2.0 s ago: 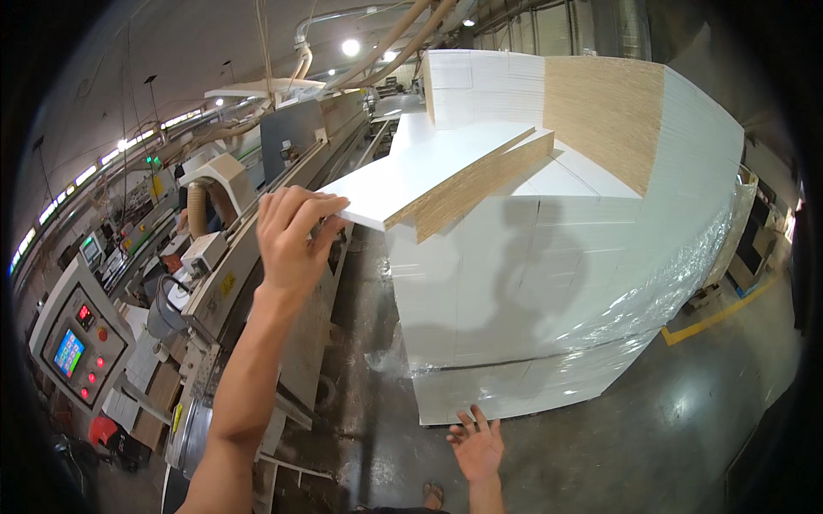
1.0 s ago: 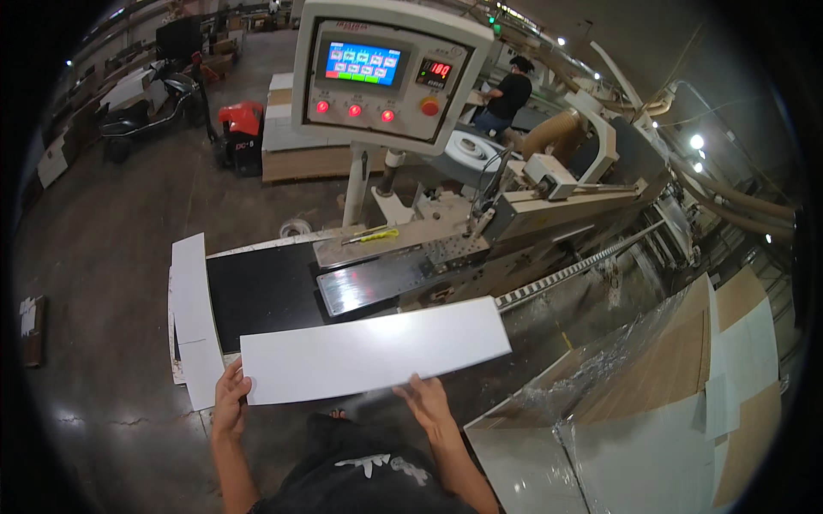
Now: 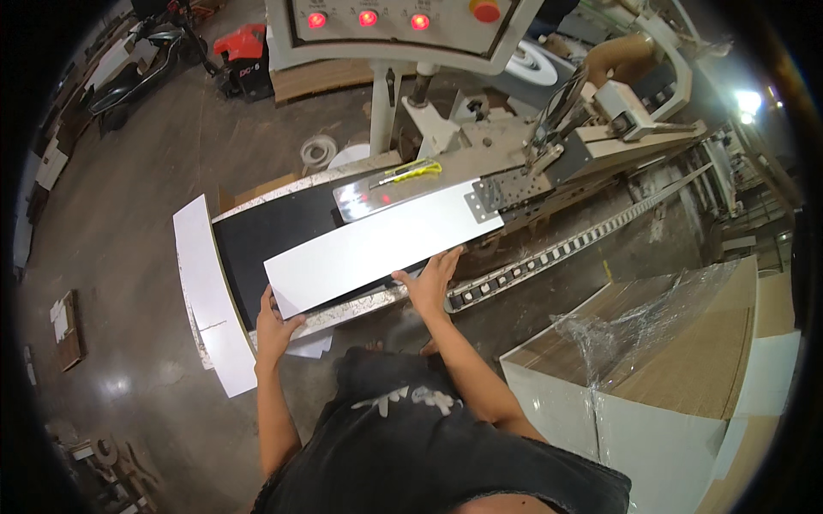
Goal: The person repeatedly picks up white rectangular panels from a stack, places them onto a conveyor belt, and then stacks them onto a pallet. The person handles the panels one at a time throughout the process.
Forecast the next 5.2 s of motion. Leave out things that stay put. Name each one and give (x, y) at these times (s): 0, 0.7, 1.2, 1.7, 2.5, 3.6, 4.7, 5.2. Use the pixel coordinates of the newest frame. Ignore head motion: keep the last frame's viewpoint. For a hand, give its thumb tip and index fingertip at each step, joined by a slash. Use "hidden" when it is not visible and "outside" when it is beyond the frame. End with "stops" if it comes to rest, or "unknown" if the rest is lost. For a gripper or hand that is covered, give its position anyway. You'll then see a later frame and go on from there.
white rectangular panel: (383, 245) (454, 221) (493, 205) (533, 207) hidden hidden hidden hidden
white rectangular panel: hidden hidden hidden hidden hidden (739, 459) (552, 380) (386, 272)
left hand: (303, 320)/(272, 287) (346, 297)/(329, 273) (416, 264)/(398, 241) (431, 280)/(424, 253) (695, 460)/(725, 462) (725, 460)/(739, 430) (328, 366)/(323, 337) (283, 326)/(269, 308)
right hand: (389, 274)/(446, 249) (447, 250)/(487, 231) (498, 222)/(514, 223) (523, 230)/(487, 228) (534, 437)/(547, 427) (544, 468)/(553, 459) (556, 394)/(556, 375) (425, 277)/(439, 267)

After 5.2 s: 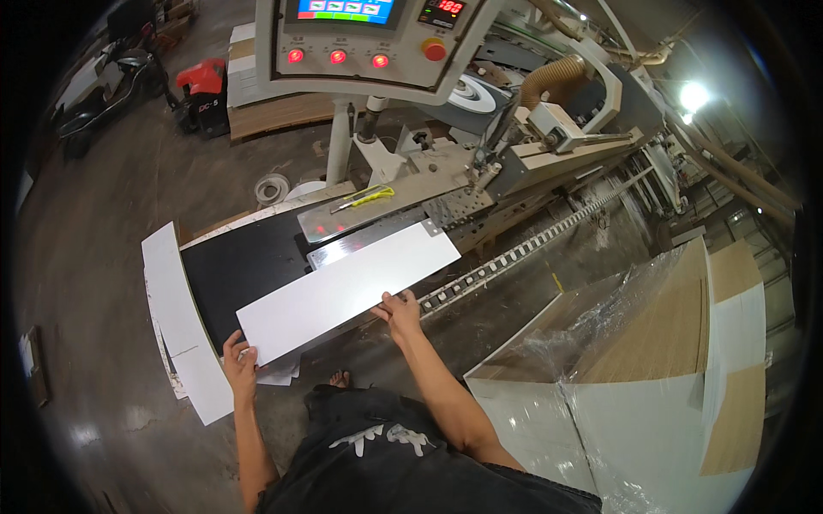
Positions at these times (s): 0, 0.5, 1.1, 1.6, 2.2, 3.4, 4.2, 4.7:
white rectangular panel: (350, 288) (359, 257) (411, 231) (446, 221) (499, 224) hidden hidden hidden
white rectangular panel: hidden hidden hidden hidden (711, 394) (708, 369) (484, 333) (345, 301)
left hand: (254, 348)/(238, 332) (277, 337)/(256, 314) (322, 312)/(306, 291) (376, 281)/(358, 263) (458, 261)/(448, 237) (706, 389)/(713, 396) (319, 395)/(310, 366) (254, 378)/(243, 362)
right hand: (384, 294)/(397, 286) (389, 270)/(424, 266) (427, 252)/(454, 249) (484, 260)/(494, 259) (409, 465)/(403, 470) (549, 430)/(542, 417) (517, 377)/(516, 354) (374, 318)/(373, 310)

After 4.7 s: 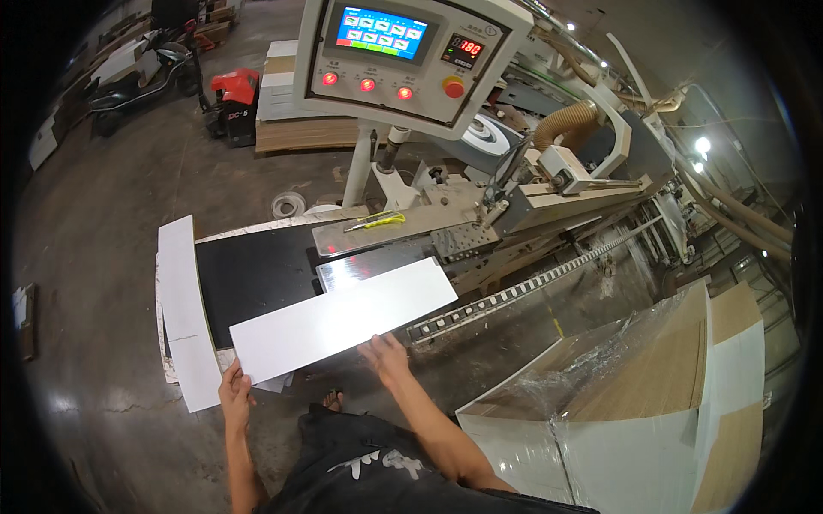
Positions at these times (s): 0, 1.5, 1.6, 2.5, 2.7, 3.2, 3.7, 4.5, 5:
white rectangular panel: (347, 316) (432, 258) (437, 254) (500, 250) (500, 250) hidden hidden hidden hidden
white rectangular panel: hidden hidden hidden (711, 423) (711, 423) (711, 423) (708, 423) (562, 399) (355, 329)
left hand: (248, 375)/(239, 359) (360, 308)/(349, 292) (369, 304)/(358, 288) (441, 293)/(444, 302) (548, 314)/(543, 324) (690, 450)/(706, 443) (690, 438)/(701, 431) (354, 380)/(359, 357) (247, 383)/(241, 366)
right hand: (373, 337)/(372, 330) (453, 274)/(475, 271) (460, 269)/(481, 270) (465, 309)/(456, 307) (494, 376)/(483, 373) (502, 482)/(496, 474) (539, 474)/(533, 468) (575, 453)/(594, 423) (398, 347)/(397, 341)

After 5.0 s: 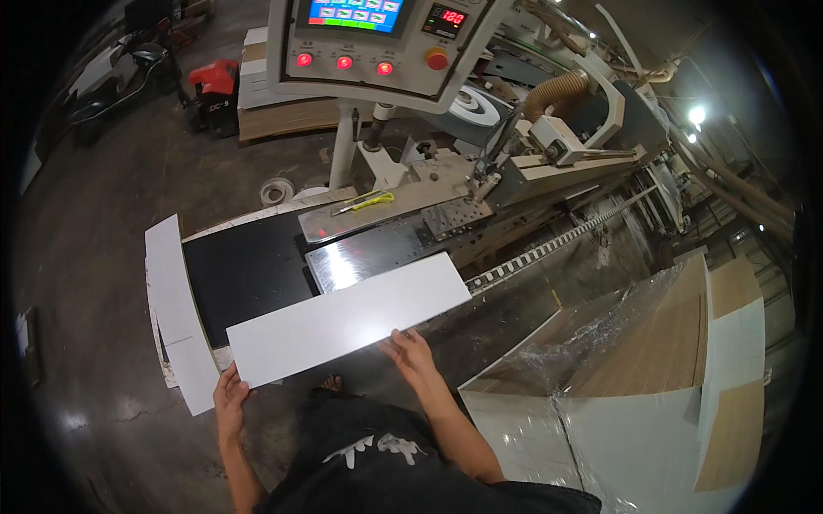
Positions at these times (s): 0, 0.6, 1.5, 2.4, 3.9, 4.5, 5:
white rectangular panel: (350, 316) (342, 268) (415, 236) (469, 222) hidden hidden hidden
left hand: (245, 381)/(238, 363) (263, 346)/(243, 321) (315, 311)/(301, 295) (391, 278)/(384, 257) (691, 420)/(700, 414) (694, 413)/(702, 406) (687, 419)/(696, 426)
right hand: (395, 331)/(394, 325) (381, 281)/(419, 274) (426, 259)/(454, 256) (446, 251)/(425, 251) (492, 465)/(489, 458) (490, 455)/(487, 446) (597, 469)/(601, 454)

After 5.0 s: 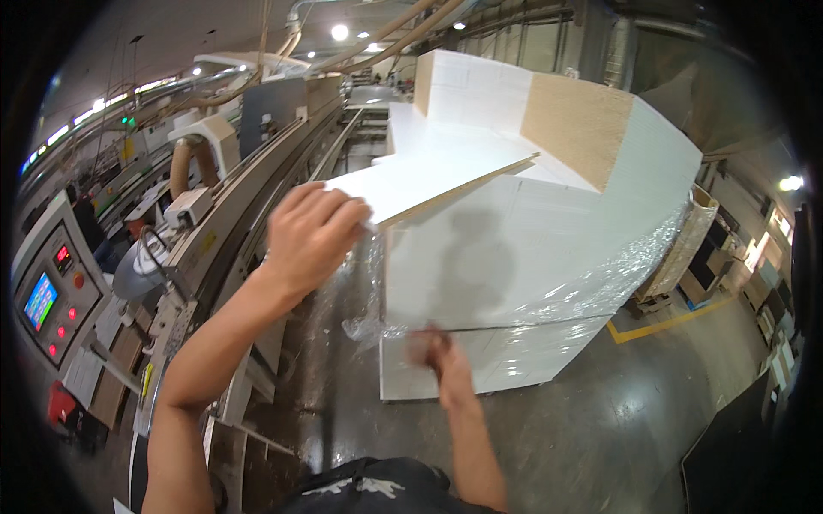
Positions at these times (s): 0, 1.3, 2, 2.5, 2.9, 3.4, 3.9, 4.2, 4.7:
white rectangular panel: (431, 177) (190, 448) (186, 421) (190, 384) (196, 359) (204, 335) hidden hidden hidden
white rectangular panel: hidden hidden hidden hidden hidden (458, 159) (458, 159) (452, 158) (297, 233)
left hand: (352, 220)/(357, 210) outside (203, 513)/(182, 509) (194, 466)/(174, 462) (194, 423)/(180, 430) (204, 379)/(185, 380) (370, 224)/(369, 185) (385, 185)/(394, 172) (158, 332)/(143, 318)
right hand: (432, 338)/(425, 323) (204, 431)/(215, 424) (199, 411)/(218, 383) (205, 371)/(224, 350) (218, 338)/(235, 319) (325, 389)/(340, 383) (345, 390)/(351, 376) (385, 377)/(385, 365) (401, 219)/(371, 207)

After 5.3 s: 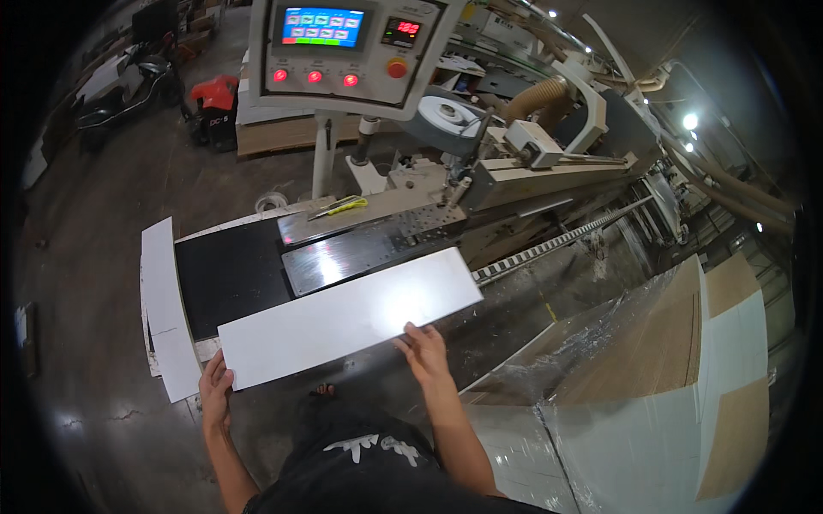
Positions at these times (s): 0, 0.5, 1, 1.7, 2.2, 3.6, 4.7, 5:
white rectangular panel: (350, 316) (311, 295) (325, 271) (356, 261) (379, 254) (549, 222) hidden hidden
left hand: (233, 371)/(224, 350) (217, 344)/(209, 333) (246, 336)/(227, 304) (254, 327)/(243, 304) (289, 308)/(278, 286) (553, 269)/(557, 263) (716, 284)/(715, 277) (718, 266)/(709, 270)
right hand: (408, 326)/(411, 315) (342, 305)/(370, 293) (342, 291)/(391, 275) (362, 281)/(402, 269) (392, 266)/(423, 259) (593, 309)/(602, 302) (719, 315)/(720, 330) (724, 315)/(713, 339)

